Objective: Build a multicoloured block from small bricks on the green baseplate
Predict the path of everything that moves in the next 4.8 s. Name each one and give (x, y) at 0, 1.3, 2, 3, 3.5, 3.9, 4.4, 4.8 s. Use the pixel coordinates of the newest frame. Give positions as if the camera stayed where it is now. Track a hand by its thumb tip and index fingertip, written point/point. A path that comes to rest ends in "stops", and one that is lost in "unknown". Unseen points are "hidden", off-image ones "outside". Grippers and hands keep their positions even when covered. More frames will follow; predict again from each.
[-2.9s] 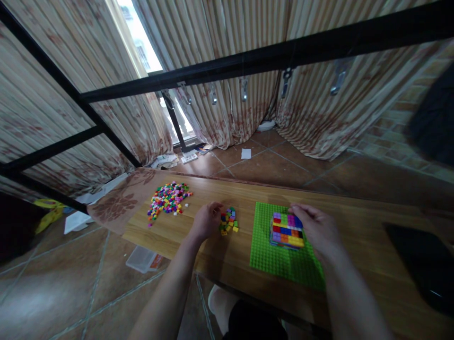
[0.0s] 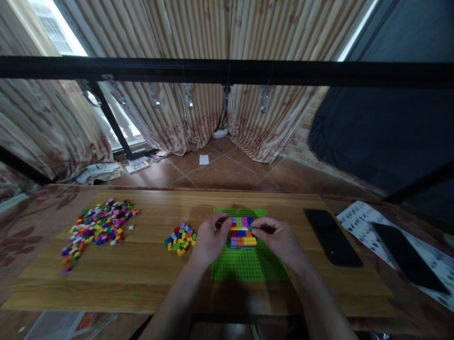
left hand: (230, 220)/(232, 219) (249, 225)/(245, 219) (250, 226)/(244, 220) (244, 218)/(243, 216) (202, 206)/(200, 204) (174, 234)/(178, 231) (171, 236)/(179, 235) (173, 231)/(178, 233)
right hand: (252, 229)/(250, 228) (250, 225)/(253, 221) (250, 225)/(254, 221) (249, 222)/(251, 221) (256, 210)/(258, 215) (248, 253)/(245, 212) (238, 241)/(237, 206) (231, 242)/(232, 207)

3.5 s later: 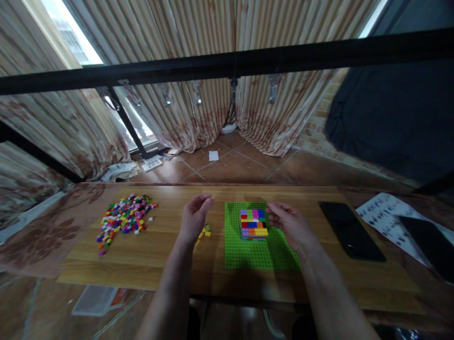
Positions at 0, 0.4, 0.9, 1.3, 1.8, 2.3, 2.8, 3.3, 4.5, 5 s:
red brick: hidden (189, 222) (189, 222) (190, 217) (191, 211) (221, 211) (231, 211) (252, 214) (250, 218) (251, 219)
left hand: (213, 200)/(212, 198) (189, 226)/(192, 223) (186, 228)/(193, 227) (188, 223)/(192, 225) (190, 211)/(194, 215) (221, 212)/(223, 209) (231, 213)/(233, 207) (226, 210)/(224, 206) (247, 213)/(235, 201) (247, 214)/(236, 202)
right hand: (267, 203)/(269, 208) (260, 244)/(255, 206) (249, 233)/(247, 200) (243, 234)/(242, 201) (255, 213)/(255, 195) (239, 213)/(236, 204) (234, 212)/(231, 211) (253, 215)/(252, 215) (249, 215)/(252, 217) (248, 215)/(252, 216)

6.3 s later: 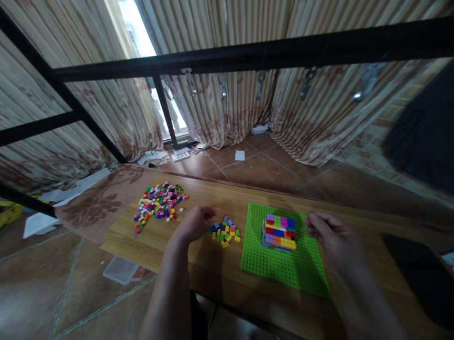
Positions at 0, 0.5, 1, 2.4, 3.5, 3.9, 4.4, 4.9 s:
dark blue brick: (214, 229) (214, 229) (215, 225) (283, 232) (293, 236) stops
left hand: (208, 223)/(215, 219) (207, 235)/(213, 231) (209, 229)/(215, 228) (284, 239)/(282, 238) (267, 224)/(266, 224) stops
right hand: (307, 215)/(308, 217) (303, 215)/(304, 217) (302, 215)/(302, 216) (284, 234)/(278, 229) (296, 241)/(296, 241) (295, 240)/(296, 242) (295, 238)/(296, 241) (293, 237)/(296, 235)

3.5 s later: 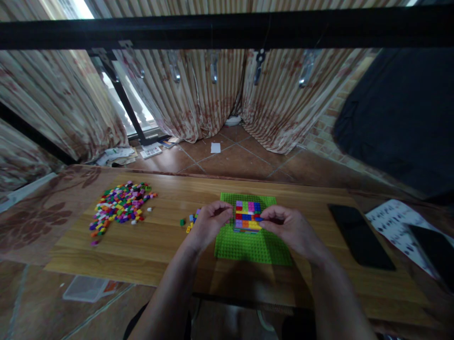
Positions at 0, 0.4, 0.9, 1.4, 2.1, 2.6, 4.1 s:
left hand: (235, 212)/(234, 212) (235, 211)/(234, 212) (235, 212)/(234, 213) (236, 212)/(235, 213) (240, 217)/(239, 207) stops
right hand: (261, 223)/(261, 223) (260, 222)/(262, 223) (260, 220)/(262, 223) (258, 220)/(261, 217) (257, 221)/(254, 207) (257, 220)/(255, 208) (252, 213)/(251, 210)

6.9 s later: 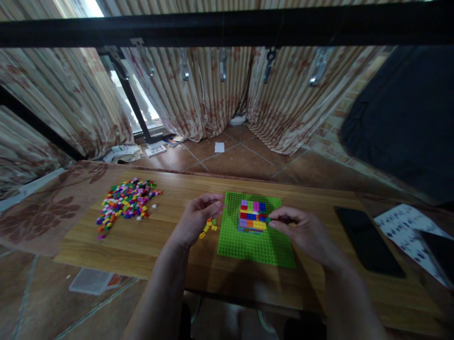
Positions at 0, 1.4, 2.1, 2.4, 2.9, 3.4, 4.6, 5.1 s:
left hand: (225, 204)/(225, 200) (228, 209)/(227, 203) (255, 213)/(245, 195) (257, 213)/(245, 192) (256, 213)/(246, 194) (254, 217)/(246, 195) (189, 220)/(194, 221) (191, 220)/(196, 219)
right hand: (269, 223)/(269, 222) (260, 222)/(263, 211) (259, 221)/(257, 203) (259, 221)/(257, 203) (261, 218)/(258, 202) (261, 217)/(257, 204) (275, 201)/(273, 197) (272, 201)/(272, 197)

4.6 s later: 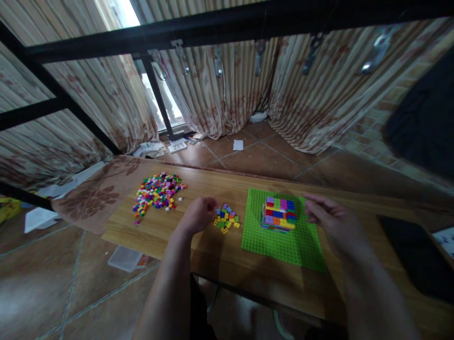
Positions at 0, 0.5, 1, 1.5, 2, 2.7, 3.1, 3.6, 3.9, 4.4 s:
light blue brick: (218, 212) (217, 210) (239, 202) (280, 217) (306, 221) (295, 225) (294, 224) (295, 225) (295, 224) (291, 224)
left hand: (212, 214)/(217, 215) (214, 214)/(218, 214) (240, 207)/(242, 204) (284, 221)/(283, 204) (263, 205)/(263, 201) (272, 214)/(266, 203) (287, 218)/(266, 194) (287, 219)/(270, 196) (290, 218)/(272, 197) (273, 213)/(272, 203)
right hand: (305, 202)/(301, 197) (302, 202)/(300, 197) (310, 197)/(307, 193) (283, 224)/(278, 216) (308, 224)/(307, 223) (293, 225)/(296, 227) (293, 224)/(297, 227) (292, 224)/(297, 228) (298, 222)/(300, 226) (292, 222)/(297, 227)

